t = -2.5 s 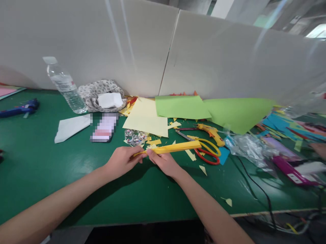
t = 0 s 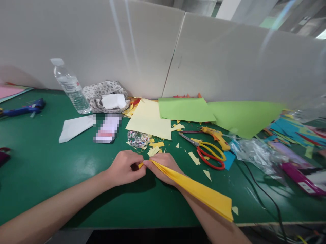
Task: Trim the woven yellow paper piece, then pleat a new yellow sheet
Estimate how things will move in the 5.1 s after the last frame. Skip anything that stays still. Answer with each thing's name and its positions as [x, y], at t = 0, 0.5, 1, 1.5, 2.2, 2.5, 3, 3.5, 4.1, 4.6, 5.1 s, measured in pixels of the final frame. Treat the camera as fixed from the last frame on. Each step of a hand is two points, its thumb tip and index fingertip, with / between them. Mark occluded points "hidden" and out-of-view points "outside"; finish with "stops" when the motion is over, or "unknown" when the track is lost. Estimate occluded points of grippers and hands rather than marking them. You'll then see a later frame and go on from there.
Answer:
pleated yellow paper strip: [176, 178] [171, 162] [167, 147] [162, 152] [160, 155] [158, 154] [153, 146] [150, 150] [151, 152] [150, 158] [148, 154]
left hand: [143, 163]/[137, 170] [145, 161]/[136, 169] [150, 164]/[147, 171] [149, 164]/[147, 172] [146, 165]/[148, 173] [144, 159]/[145, 169] [145, 157]/[145, 165] [145, 156]/[143, 165] [146, 160]/[144, 170] [152, 162]/[151, 169] [150, 157]/[150, 164]
right hand: [145, 163]/[153, 171] [150, 159]/[156, 169] [153, 151]/[156, 167] [151, 152]/[158, 162] [149, 157]/[151, 167] [149, 154]/[151, 165] [152, 152]/[152, 145] [150, 155]/[153, 149] [149, 158]/[149, 149] [151, 151]/[153, 151] [152, 150]/[154, 147]

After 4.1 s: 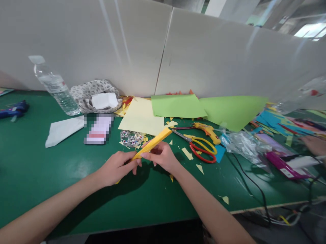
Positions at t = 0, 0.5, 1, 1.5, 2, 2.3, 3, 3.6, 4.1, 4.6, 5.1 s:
pleated yellow paper strip: [144, 150] [143, 156] [141, 153] [139, 155] [138, 162] [131, 165] [129, 172] [126, 181] [127, 189] [124, 192] [113, 181]
left hand: [139, 159]/[138, 169] [144, 161]/[145, 168] [143, 156]/[144, 163] [142, 156]/[143, 159] [145, 160]/[146, 165] [141, 156]/[142, 160] [142, 167]/[144, 168] [145, 170]/[145, 175] [145, 166]/[145, 167] [144, 167]/[144, 169] [143, 157]/[141, 164]
right hand: [141, 156]/[142, 148] [143, 150]/[145, 149] [145, 149]/[146, 146] [141, 154]/[144, 152] [144, 149]/[147, 145] [139, 157]/[141, 154] [144, 149]/[148, 155] [143, 153]/[149, 163] [146, 148]/[150, 160] [143, 149]/[146, 161] [142, 155]/[144, 150]

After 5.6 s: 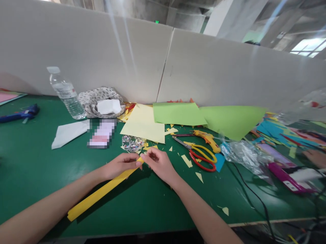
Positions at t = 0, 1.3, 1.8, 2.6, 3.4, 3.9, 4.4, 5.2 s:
pleated yellow paper strip: [113, 183] [126, 171] [130, 169] [130, 171] [142, 160] [156, 151] [160, 146] [154, 147]
left hand: [142, 163]/[141, 169] [143, 161]/[147, 165] [145, 162]/[144, 168] [143, 167]/[145, 172] [145, 160]/[147, 165] [144, 158]/[146, 164] [145, 162]/[147, 155] [144, 158]/[145, 159]
right hand: [142, 155]/[148, 161] [142, 156]/[147, 160] [143, 158]/[149, 169] [142, 162]/[144, 169] [145, 153]/[151, 170] [148, 148]/[153, 165] [151, 145]/[148, 148] [152, 147]/[152, 151]

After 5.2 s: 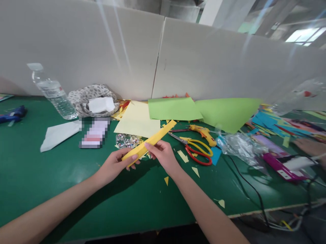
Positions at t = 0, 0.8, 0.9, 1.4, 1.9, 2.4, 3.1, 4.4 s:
pleated yellow paper strip: [149, 144] [142, 158] [140, 163] [139, 168] [140, 174] [139, 173] [134, 173] [155, 147]
left hand: [139, 156]/[140, 157] [141, 167]/[139, 167] [142, 169]/[142, 168] [141, 166]/[142, 167] [143, 176]/[146, 170] [143, 167]/[146, 162] [142, 167]/[147, 163] [141, 161]/[141, 170]
right hand: [146, 144]/[147, 149] [142, 151]/[139, 146] [140, 154]/[137, 150] [139, 158]/[139, 151] [142, 149]/[143, 150] [142, 152]/[141, 148] [146, 144]/[145, 143] [149, 140]/[144, 137]

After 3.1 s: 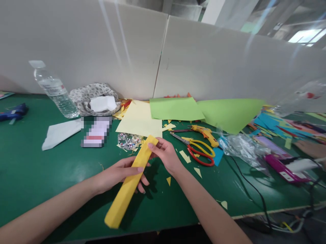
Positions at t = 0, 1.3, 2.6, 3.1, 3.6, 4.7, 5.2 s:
pleated yellow paper strip: [136, 173] [157, 146] [157, 146] [161, 144] [157, 147] [132, 163] [129, 162]
left hand: [145, 167]/[149, 162] [143, 160]/[143, 170] [138, 164]/[144, 162] [139, 154]/[141, 160] [139, 159]/[139, 166] [134, 163]/[137, 162] [126, 160]/[127, 163]
right hand: [149, 143]/[148, 143] [152, 140]/[147, 137] [142, 165]/[138, 151] [145, 148]/[146, 146] [140, 154]/[142, 150] [138, 172]/[133, 173] [135, 174]/[128, 172]

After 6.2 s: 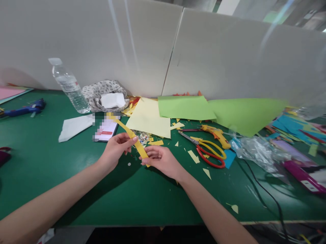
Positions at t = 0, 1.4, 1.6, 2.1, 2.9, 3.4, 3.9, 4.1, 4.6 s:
pleated yellow paper strip: [133, 138] [145, 146] [145, 146] [144, 146] [144, 146] [145, 150] [143, 150] [141, 153] [131, 154]
left hand: [138, 138]/[134, 140] [138, 149]/[143, 146] [137, 150]/[143, 145] [139, 149]/[142, 145] [140, 149]/[141, 149] [143, 153]/[143, 154] [139, 151]/[144, 154] [142, 153]/[142, 154] [139, 153]/[136, 157]
right hand: [141, 161]/[142, 153] [154, 148]/[154, 139] [152, 148]/[153, 142] [161, 147]/[152, 142] [151, 156]/[152, 141] [152, 147]/[153, 145] [152, 147]/[153, 144] [154, 146]/[155, 145] [153, 145]/[152, 143]

